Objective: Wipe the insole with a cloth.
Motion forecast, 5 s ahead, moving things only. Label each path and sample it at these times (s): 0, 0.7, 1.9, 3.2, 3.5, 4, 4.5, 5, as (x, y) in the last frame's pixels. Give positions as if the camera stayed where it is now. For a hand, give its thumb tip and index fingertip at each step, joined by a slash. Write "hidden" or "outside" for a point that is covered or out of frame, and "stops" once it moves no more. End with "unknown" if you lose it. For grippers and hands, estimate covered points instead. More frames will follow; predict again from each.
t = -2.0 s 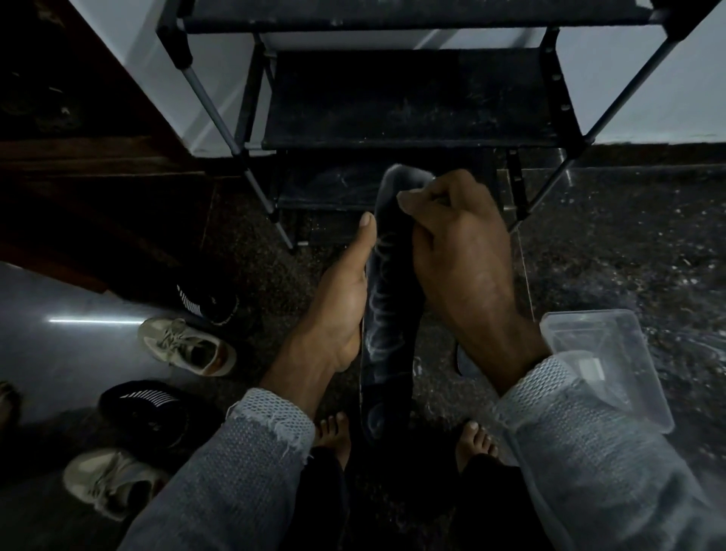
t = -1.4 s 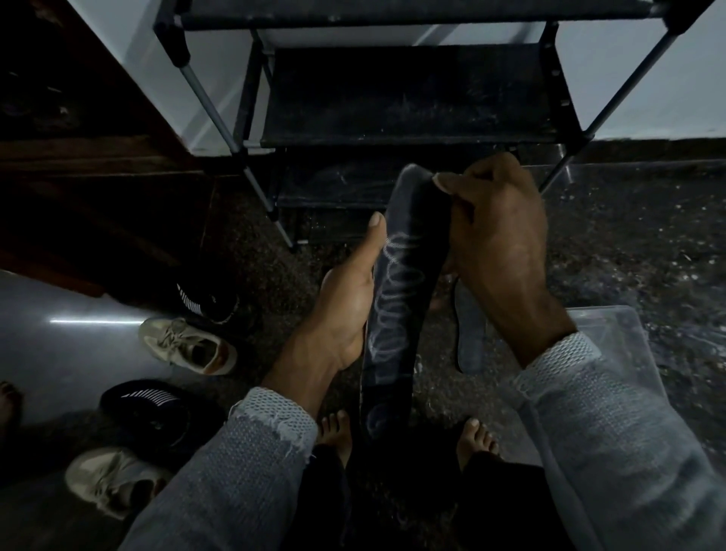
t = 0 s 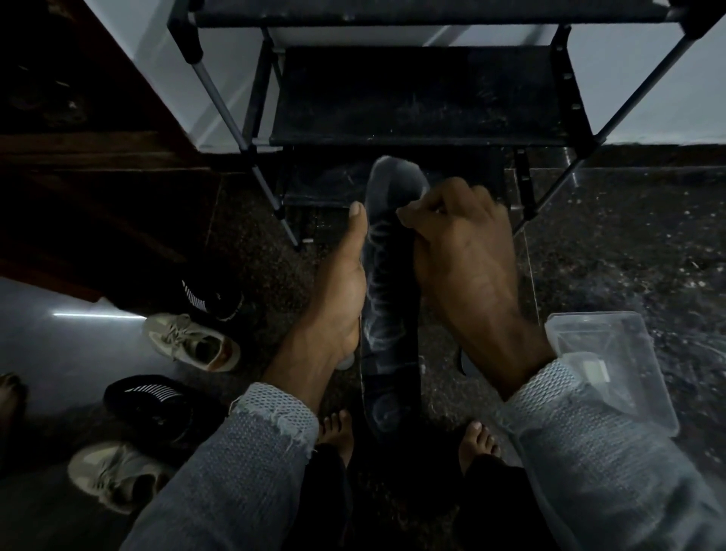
small off-white cloth: (403, 214) (408, 213) (396, 212) (412, 201) (407, 209) (395, 214) (381, 215) (392, 205)
left hand: (361, 211)/(410, 222) (367, 210)/(415, 219) (358, 209)/(417, 228) (346, 203)/(407, 216) (353, 205)/(408, 222) (355, 210)/(412, 223) (359, 210)/(412, 224) (368, 214)/(417, 227)
right hand: (413, 225)/(406, 219) (425, 221)/(408, 205) (404, 215)/(396, 210) (418, 203)/(409, 191) (419, 210)/(407, 198) (401, 223)/(395, 216) (389, 226)/(379, 218) (403, 214)/(394, 202)

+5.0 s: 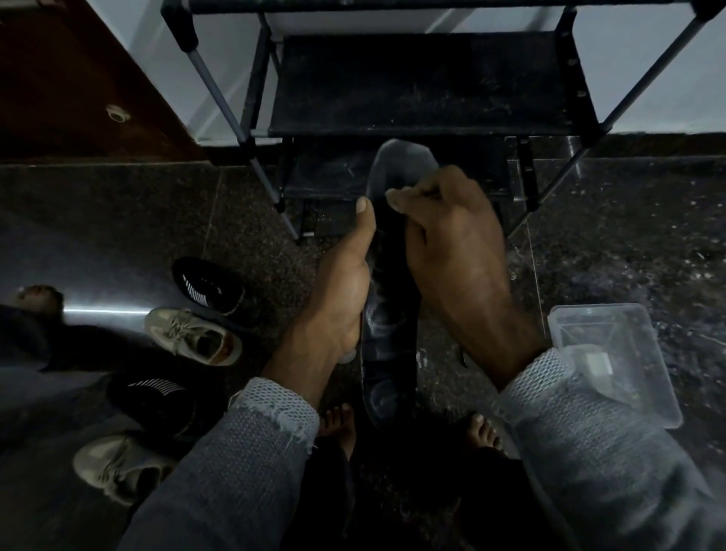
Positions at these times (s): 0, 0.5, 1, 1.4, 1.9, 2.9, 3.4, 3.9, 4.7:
black insole: (392, 281) (397, 282) (397, 279) (395, 279) (383, 273) (370, 270) (371, 272) (377, 275) (369, 276)
small off-white cloth: (392, 195) (421, 193) (414, 196) (413, 200) (422, 201) (367, 224) (363, 223) (374, 215) (357, 222)
left hand: (368, 205)/(418, 218) (372, 208)/(421, 220) (370, 205)/(418, 217) (366, 206)/(413, 216) (344, 197)/(399, 206) (337, 195)/(398, 214) (339, 197)/(400, 216) (336, 195)/(398, 215) (328, 196)/(394, 218)
right hand: (404, 204)/(395, 192) (432, 198)/(420, 187) (422, 200)/(413, 189) (420, 201)/(412, 191) (422, 197)/(410, 184) (378, 229)/(367, 227) (373, 228)/(365, 228) (387, 221)/(375, 215) (368, 235)/(355, 230)

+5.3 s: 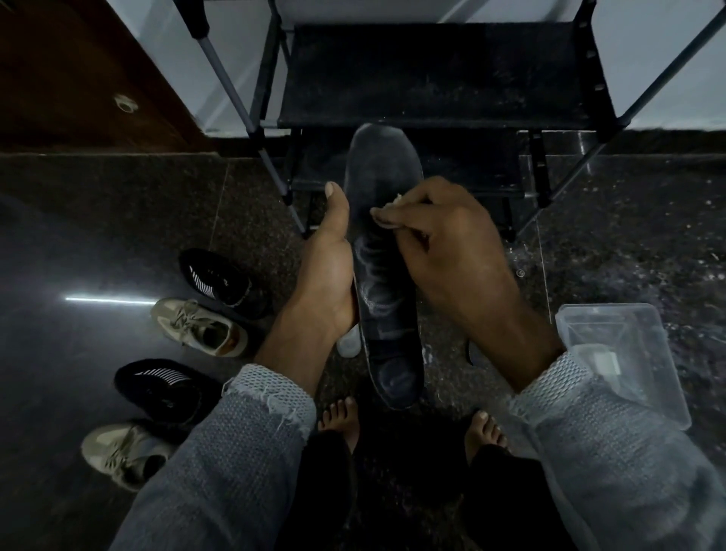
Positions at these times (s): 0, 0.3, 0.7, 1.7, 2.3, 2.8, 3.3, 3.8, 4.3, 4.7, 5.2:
black insole: (383, 264) (382, 262) (379, 256) (379, 256) (370, 267) (386, 269) (398, 276) (406, 278) (411, 282) stops
small off-white cloth: (383, 215) (430, 194) (398, 214) (390, 222) (360, 220) (382, 209) (407, 199) (423, 191) (426, 186) (433, 187) (425, 180)
left hand: (335, 187)/(403, 206) (336, 184)/(395, 199) (325, 185)/(393, 199) (328, 185)/(397, 204) (339, 183)/(399, 207) (353, 190)/(414, 208) (367, 196)/(422, 210) (377, 199)/(424, 217) (380, 201)/(428, 215) (384, 201)/(425, 217) (389, 202)/(428, 219)
right hand: (393, 218)/(375, 209) (429, 190)/(419, 176) (410, 227)/(395, 213) (398, 226)/(391, 226) (368, 236)/(359, 231) (394, 216)/(382, 208) (417, 207)/(404, 193) (437, 201)/(422, 186) (438, 194)/(426, 184) (444, 192)/(433, 181) (438, 190)/(424, 180)

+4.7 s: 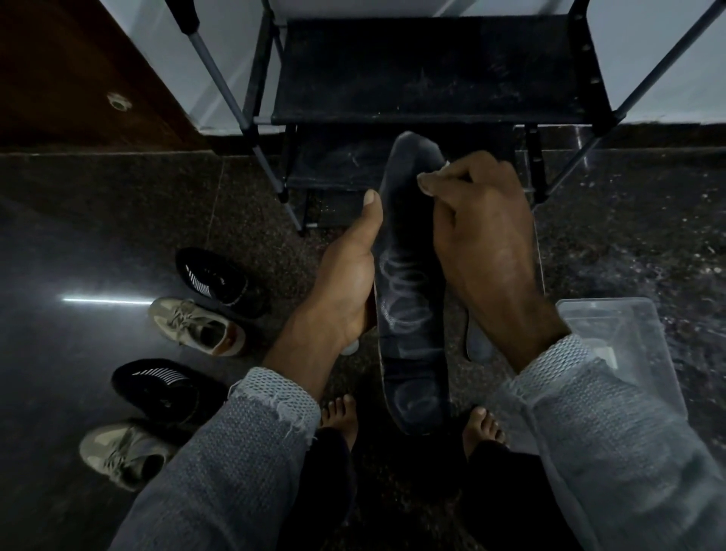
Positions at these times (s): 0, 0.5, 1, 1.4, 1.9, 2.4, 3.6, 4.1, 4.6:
black insole: (410, 281) (409, 282) (402, 277) (381, 253) (388, 248) (397, 233) (380, 222) (383, 229) (386, 230)
small off-white cloth: (427, 182) (418, 175) (434, 170) (426, 196) (429, 199) (433, 187) (386, 211) (389, 205) (394, 203)
left hand: (377, 197)/(419, 213) (382, 197)/(423, 214) (369, 191)/(415, 208) (330, 179)/(388, 199) (340, 177)/(399, 195) (359, 191)/(400, 202) (346, 184)/(392, 193) (348, 185)/(400, 194) (349, 185)/(404, 196)
right hand: (438, 187)/(426, 176) (431, 184)/(418, 175) (448, 175)/(432, 161) (423, 199)/(411, 179) (419, 202)/(419, 183) (435, 192)/(427, 171) (399, 214)/(389, 214) (393, 209)/(390, 206) (395, 206)/(392, 205)

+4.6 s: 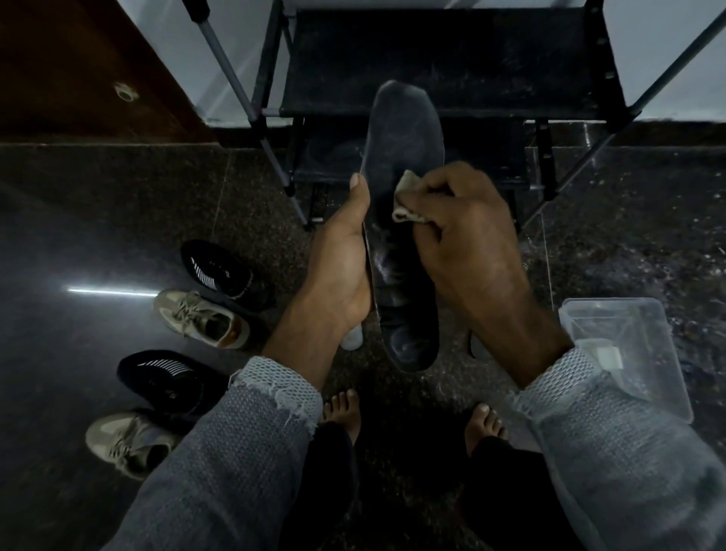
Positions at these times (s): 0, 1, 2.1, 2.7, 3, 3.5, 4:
black insole: (396, 225) (406, 230) (418, 238) (421, 243) (428, 250) (420, 246) (395, 226)
small off-white cloth: (405, 198) (418, 188) (439, 169) (436, 163) (469, 160) (432, 165) (444, 167)
left hand: (360, 179)/(415, 191) (375, 185)/(423, 191) (391, 193)/(422, 194) (399, 200)/(423, 193) (401, 201)/(428, 197) (397, 199)/(419, 193) (358, 181)/(394, 189)
right hand: (407, 200)/(403, 199) (427, 199)/(415, 184) (449, 179)/(437, 168) (447, 177)/(434, 161) (476, 157)/(465, 156) (447, 174)/(428, 164) (451, 172)/(439, 151)

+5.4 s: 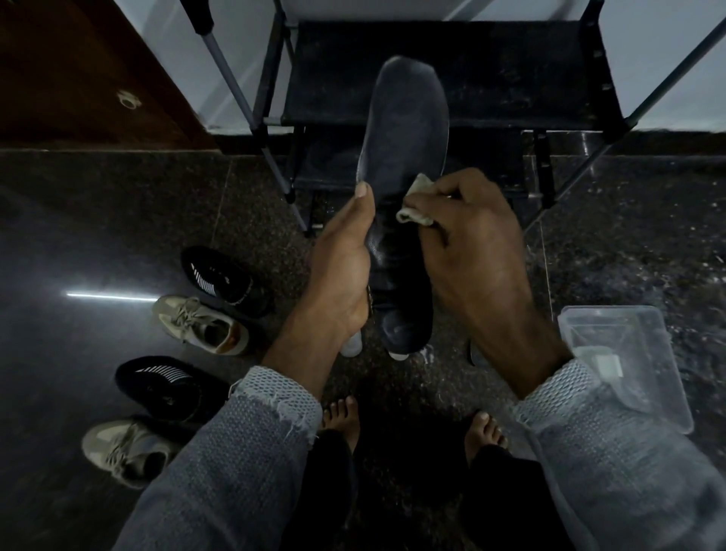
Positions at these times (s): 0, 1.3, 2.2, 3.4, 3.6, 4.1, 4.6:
black insole: (400, 202) (388, 202) (397, 208) (392, 205) (391, 201) (390, 191) (416, 184)
small off-white cloth: (415, 202) (405, 214) (408, 206) (400, 214) (425, 199) (428, 195) (402, 203)
left hand: (366, 190)/(404, 194) (353, 188)/(396, 195) (363, 191)/(414, 198) (354, 186)/(395, 197) (350, 183)/(392, 193) (346, 175)/(391, 190) (376, 197)/(407, 195)
right hand: (420, 208)/(410, 197) (412, 220)/(398, 217) (421, 214)/(402, 203) (408, 212)/(388, 212) (429, 206)/(416, 190) (421, 207)/(421, 183) (407, 206)/(396, 190)

